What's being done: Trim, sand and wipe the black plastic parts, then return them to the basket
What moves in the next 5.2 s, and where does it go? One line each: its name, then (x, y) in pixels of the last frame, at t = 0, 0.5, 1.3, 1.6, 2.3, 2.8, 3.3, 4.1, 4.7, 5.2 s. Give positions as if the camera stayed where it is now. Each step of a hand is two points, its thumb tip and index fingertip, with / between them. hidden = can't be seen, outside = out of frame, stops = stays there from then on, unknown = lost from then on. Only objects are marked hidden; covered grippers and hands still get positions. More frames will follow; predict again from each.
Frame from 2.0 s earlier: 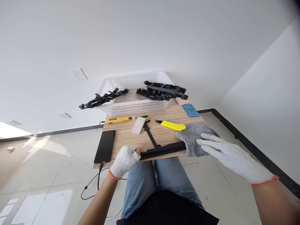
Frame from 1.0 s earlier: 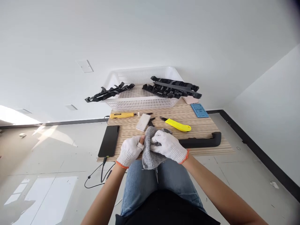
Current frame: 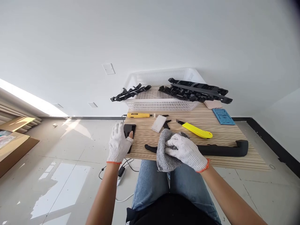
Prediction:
gray cloth: (167, 151) (168, 151) (154, 143) (158, 143) (159, 143) (161, 145) (165, 145) (185, 146) (209, 152) (197, 151)
long black plastic part with hooked end: (201, 150) (199, 149) (194, 148) (196, 148) (200, 148) (198, 147) (194, 148) (210, 151) (201, 150) (200, 147)
left hand: (131, 132)/(126, 125) (144, 147)/(150, 145) (140, 146)/(142, 134) (147, 147)/(153, 138) (141, 148)/(153, 144) (165, 152)/(157, 146) (160, 148)/(166, 146) (210, 166)/(205, 143) (192, 143)/(195, 132) (170, 143)/(170, 139)
right hand: (164, 148)/(166, 147) (163, 148)/(163, 146) (154, 142)/(151, 139) (162, 150)/(163, 139) (174, 148)/(166, 140) (174, 148)/(166, 138) (187, 148)/(183, 136) (237, 141)/(234, 140) (237, 140)/(235, 138) (216, 145)/(216, 140)

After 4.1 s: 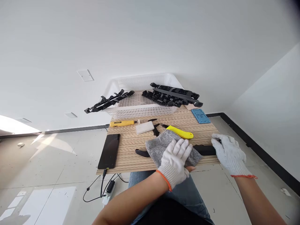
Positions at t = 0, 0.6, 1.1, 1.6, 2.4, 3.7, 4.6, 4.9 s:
gray cloth: (172, 151) (191, 155) (183, 154) (168, 157) (189, 154) (161, 158) (136, 159) (139, 160)
long black plastic part with hooked end: (194, 151) (187, 151) (184, 150) (191, 155) (206, 153) (183, 152) (171, 148) (174, 149)
black caliper: (157, 132) (157, 132) (157, 132) (157, 132) (168, 137) (167, 128) stops
neon yellow utility knife: (179, 132) (179, 132) (179, 132) (179, 132) (178, 131) (180, 125) stops
left hand: (195, 167)/(189, 144) (176, 149)/(177, 137) (156, 150)/(156, 146) (149, 148)/(155, 145) (162, 134)/(162, 133) (131, 165)/(133, 156) (121, 161)/(121, 147) (126, 159)/(130, 148)
right hand: (214, 139)/(212, 137) (214, 138)/(212, 136) (197, 146)/(197, 141) (169, 153)/(170, 147) (191, 152)/(192, 144) (162, 155)/(163, 147) (132, 154)/(140, 152) (137, 151)/(139, 149)

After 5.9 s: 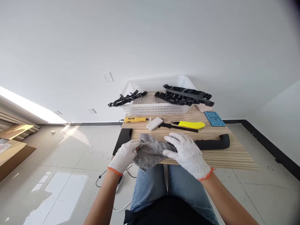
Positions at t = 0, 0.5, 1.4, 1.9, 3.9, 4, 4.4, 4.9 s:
gray cloth: (152, 151) (165, 155) (185, 146) (183, 150) hidden (222, 155) (183, 153) (222, 147)
long black plastic part with hooked end: (187, 146) (192, 148) (192, 146) (194, 146) (186, 150) (186, 149) (193, 150) (187, 146)
left hand: (134, 149)/(143, 145) (161, 149)/(162, 147) (168, 147)/(166, 142) (159, 151)/(160, 140) (165, 151)/(157, 150) (165, 152)/(157, 150) (161, 146)/(158, 149) (163, 147)/(160, 152)
right hand: (164, 150)/(164, 140) (174, 146)/(167, 141) (163, 146)/(161, 134) (159, 146)/(160, 138) unknown

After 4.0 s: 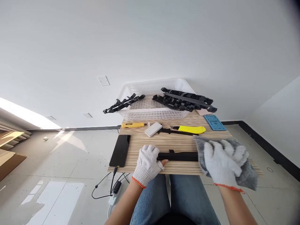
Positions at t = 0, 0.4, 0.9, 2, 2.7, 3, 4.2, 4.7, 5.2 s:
gray cloth: (225, 162) (185, 160) (224, 152) (225, 159) hidden hidden (224, 160) (218, 151) (221, 157)
long black plastic part with hooked end: (187, 156) (195, 157) (189, 153) (191, 160) (195, 172) (190, 166) (181, 158) (185, 159) (186, 158)
left hand: (166, 159)/(157, 157) (161, 154)/(158, 156) (163, 154)/(160, 159) (165, 164)/(157, 168) (162, 165)/(155, 175) (154, 156)/(153, 170) (150, 151)/(148, 162) (160, 166)/(152, 159) (157, 163)/(155, 157)
right hand: (203, 145)/(206, 144) (165, 153)/(162, 145) (214, 148)/(213, 140) (217, 151)/(213, 143) unknown

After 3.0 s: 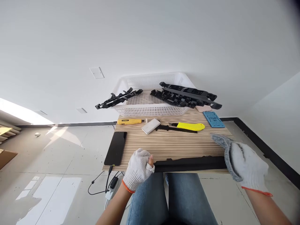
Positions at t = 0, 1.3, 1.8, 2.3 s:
gray cloth: hidden (221, 157) (216, 148) (218, 154)
long black plastic part with hooked end: (188, 164) (179, 155) (183, 157) (184, 156)
left hand: (151, 154)/(150, 168) (147, 149)/(145, 159) (157, 164)/(149, 157) (154, 160)/(152, 155)

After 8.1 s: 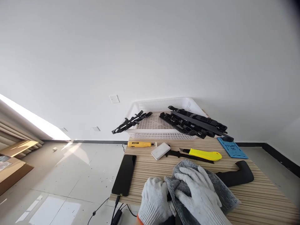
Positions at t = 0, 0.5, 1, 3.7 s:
gray cloth: (199, 191) (195, 195) (253, 197) (245, 179)
long black plastic part with hooked end: (206, 183) (204, 187) (202, 192) (201, 186)
left hand: (179, 197)/(167, 195) (173, 196)/(163, 194) (176, 201)/(158, 195) (172, 192)/(155, 189)
right hand: (178, 190)/(174, 177) (178, 188)/(176, 179) (225, 184)/(224, 182) (240, 165)/(246, 171)

